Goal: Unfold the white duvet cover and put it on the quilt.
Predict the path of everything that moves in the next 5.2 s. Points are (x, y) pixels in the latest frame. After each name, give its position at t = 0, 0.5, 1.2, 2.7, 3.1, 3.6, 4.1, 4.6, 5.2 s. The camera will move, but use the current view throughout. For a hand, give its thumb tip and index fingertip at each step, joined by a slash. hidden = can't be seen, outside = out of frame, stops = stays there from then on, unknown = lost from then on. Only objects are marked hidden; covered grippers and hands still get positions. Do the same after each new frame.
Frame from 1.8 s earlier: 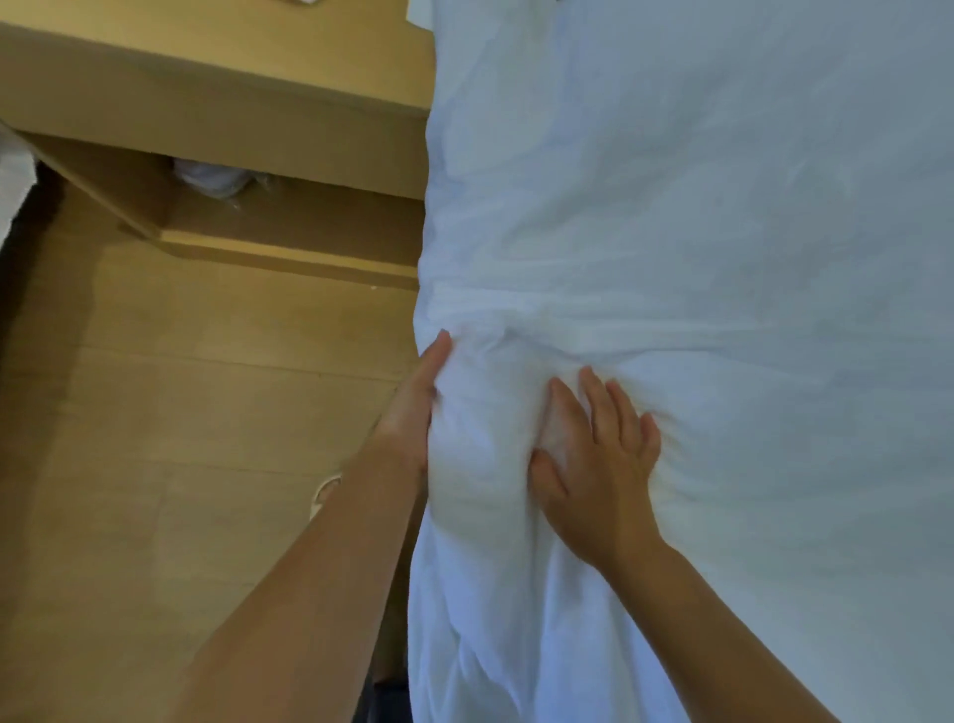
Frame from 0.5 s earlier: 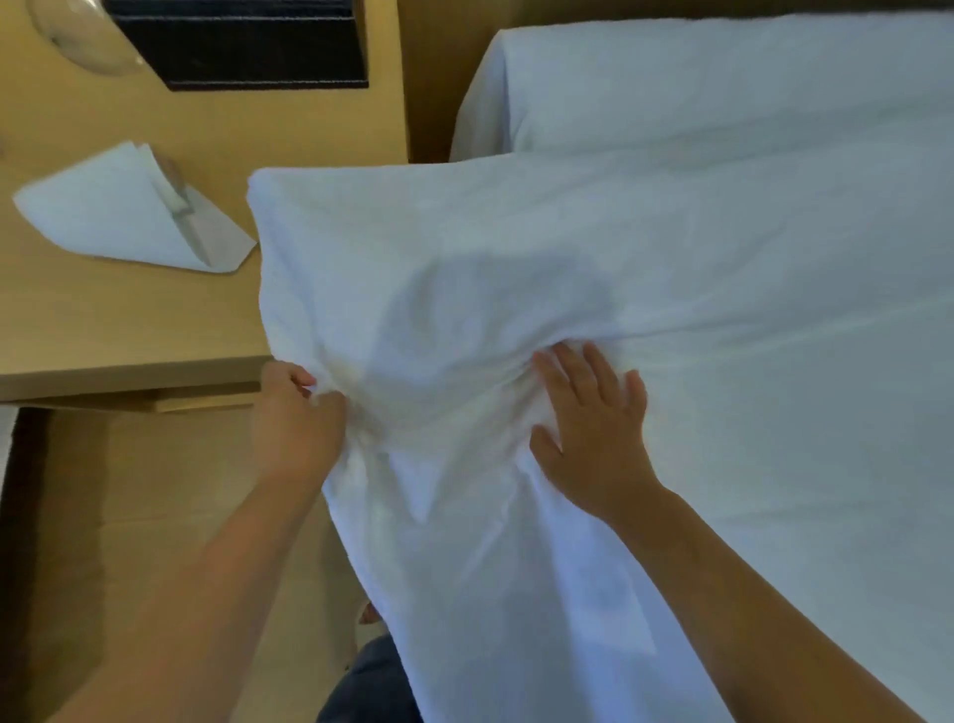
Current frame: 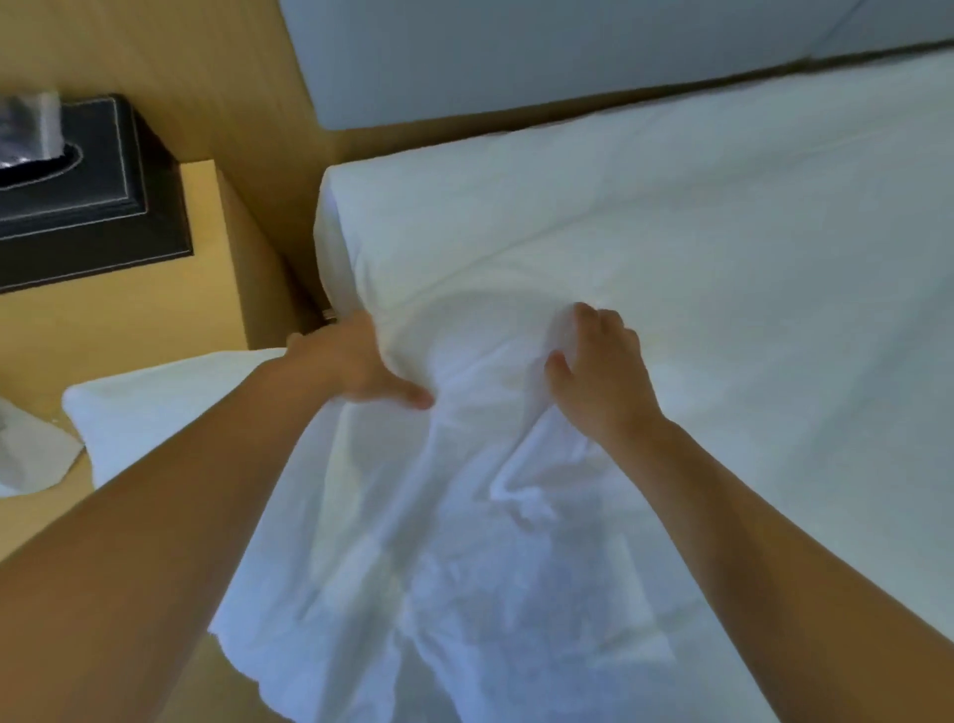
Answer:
white quilt in duvet cover: (656, 432) (751, 313) (731, 282) outside outside outside outside outside outside
left hand: (437, 400)/(387, 332) (425, 310)/(438, 286) (429, 205)/(444, 161) (893, 255)/(880, 226) (871, 254)/(867, 229) (851, 264)/(868, 230) (883, 251)/(884, 228) outside outside
right hand: (556, 349)/(575, 309) (554, 257)/(543, 276) (490, 229)/(519, 207) outside outside outside outside outside outside

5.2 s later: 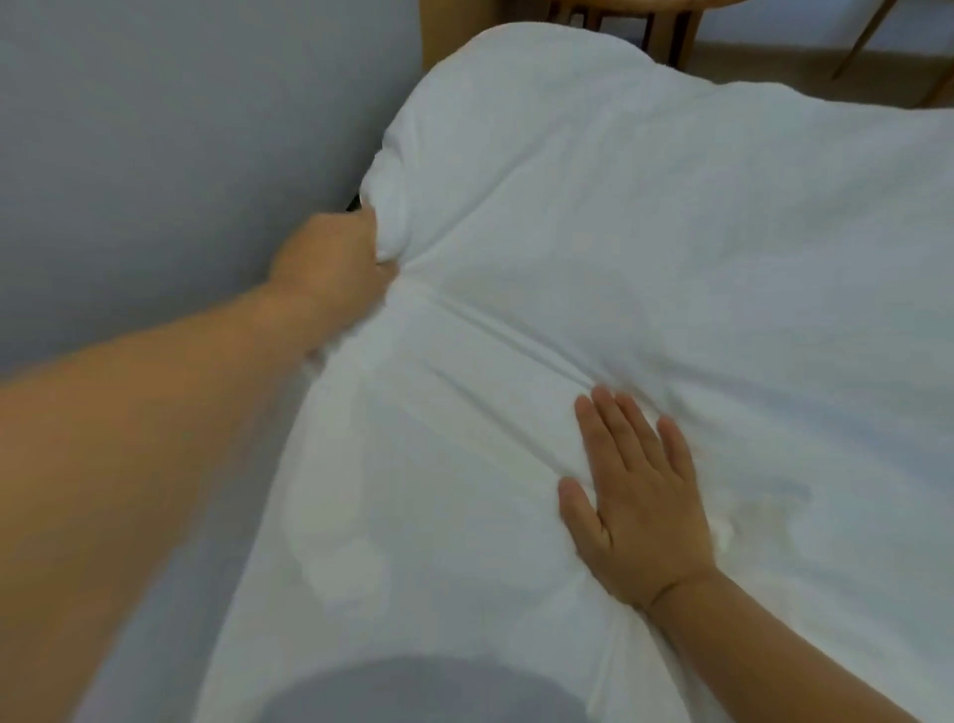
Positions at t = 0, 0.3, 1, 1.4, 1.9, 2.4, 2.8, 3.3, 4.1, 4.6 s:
white quilt in duvet cover: (611, 358) (601, 386) (700, 612) outside hidden hidden hidden hidden hidden hidden
left hand: (386, 249)/(365, 227) (409, 295)/(362, 210) (480, 531)/(435, 440) outside unknown
right hand: (570, 470)/(590, 405) (573, 471)/(593, 409) (560, 691)/(607, 559) unknown

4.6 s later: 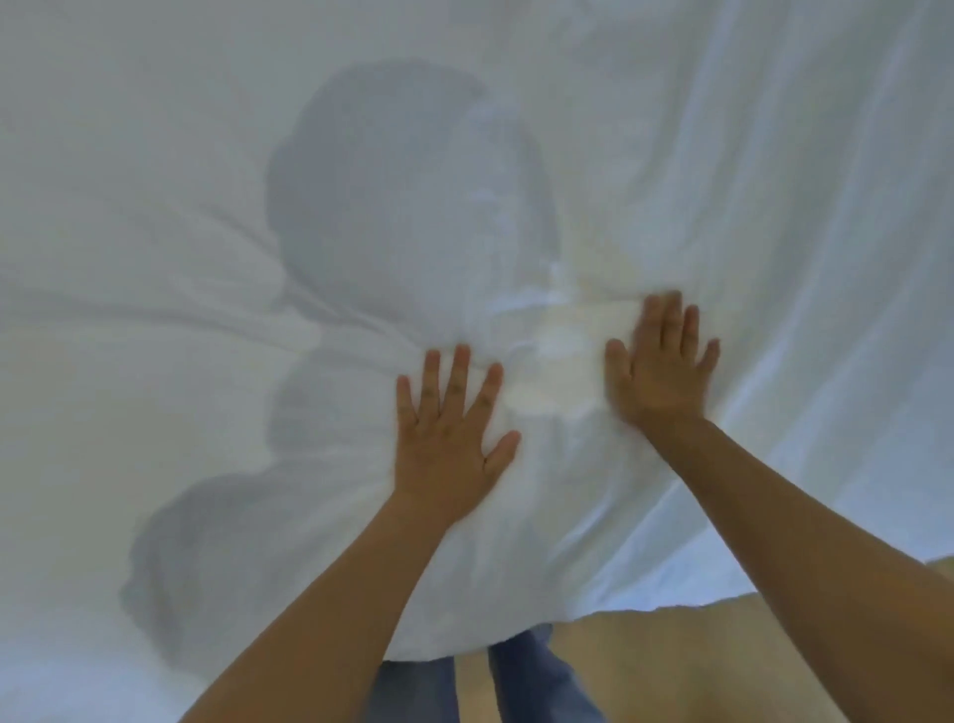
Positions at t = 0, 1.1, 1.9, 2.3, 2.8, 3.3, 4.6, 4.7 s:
white quilt in duvet cover: (477, 298) (821, 381) (869, 383) (905, 379) (933, 356) outside outside outside
left hand: (509, 434)/(484, 376) (786, 499)/(769, 481) (861, 511)/(868, 490) (948, 537)/(924, 483) outside outside outside outside
right hand: (613, 338)/(653, 295) (825, 529)/(824, 521) (920, 501)/(920, 498) outside outside outside outside outside

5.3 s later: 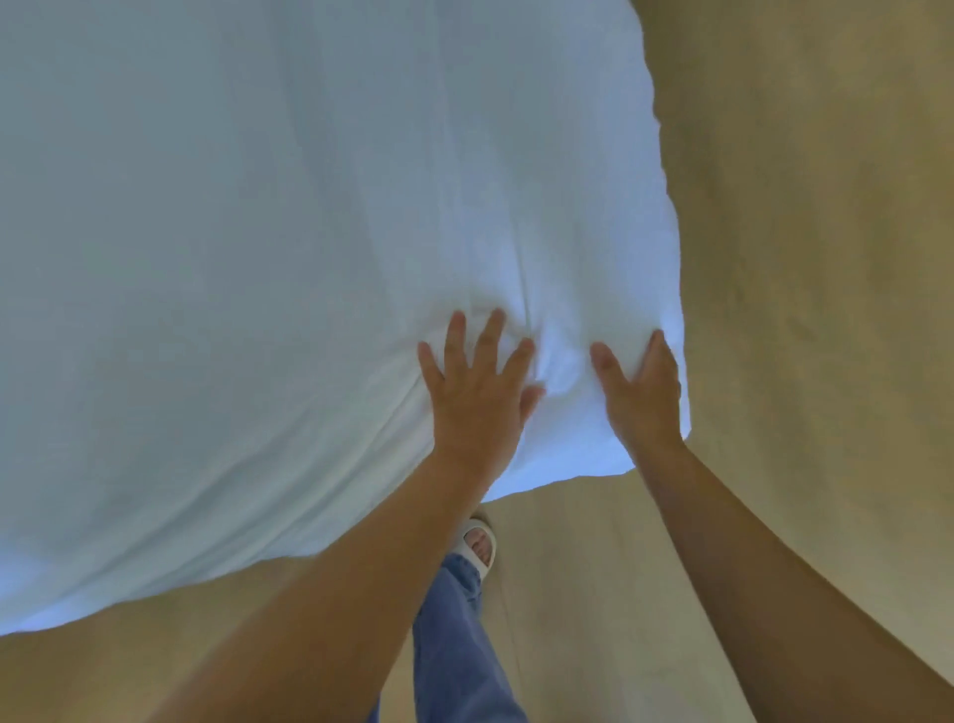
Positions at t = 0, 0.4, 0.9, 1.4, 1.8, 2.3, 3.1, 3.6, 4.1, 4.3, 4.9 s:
white quilt in duvet cover: (335, 276) (369, 247) (398, 243) (434, 223) (443, 236) (449, 146) (404, 7) outside outside outside outside
left hand: (531, 401)/(514, 359) (568, 340)/(532, 324) (605, 360)/(596, 370) (648, 381)/(645, 308) (655, 380)/(662, 375) (626, 148)/(568, 79) outside outside outside outside outside
right hand: (595, 344)/(654, 328) (649, 342)/(641, 369) (675, 350)/(683, 366) (716, 361)/(732, 381) (692, 362)/(700, 382) (663, 120)/(664, 140) (580, 0)/(590, 43) outside outside outside outside

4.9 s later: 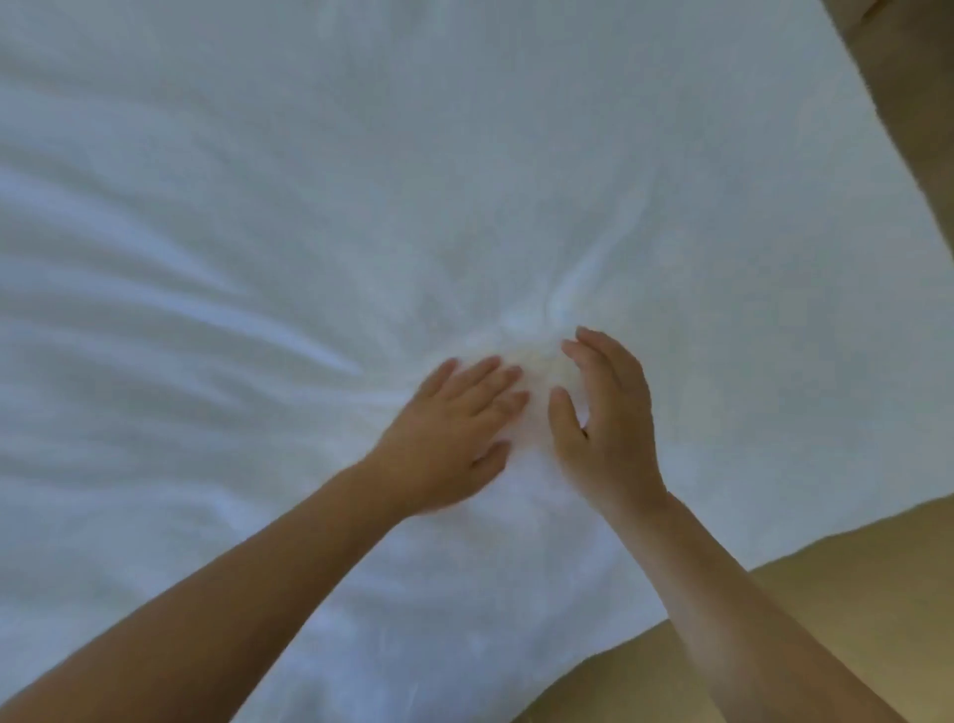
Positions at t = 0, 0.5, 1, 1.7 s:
white quilt in duvet cover: (440, 306) (546, 322) (692, 326) (702, 386)
left hand: (510, 431)/(521, 379) (629, 333)/(591, 268) (833, 361)/(802, 308) (773, 437)/(749, 373)
right hand: (561, 389)/(567, 348) (692, 328)/(707, 271) (927, 332)/outside (828, 425)/(840, 356)

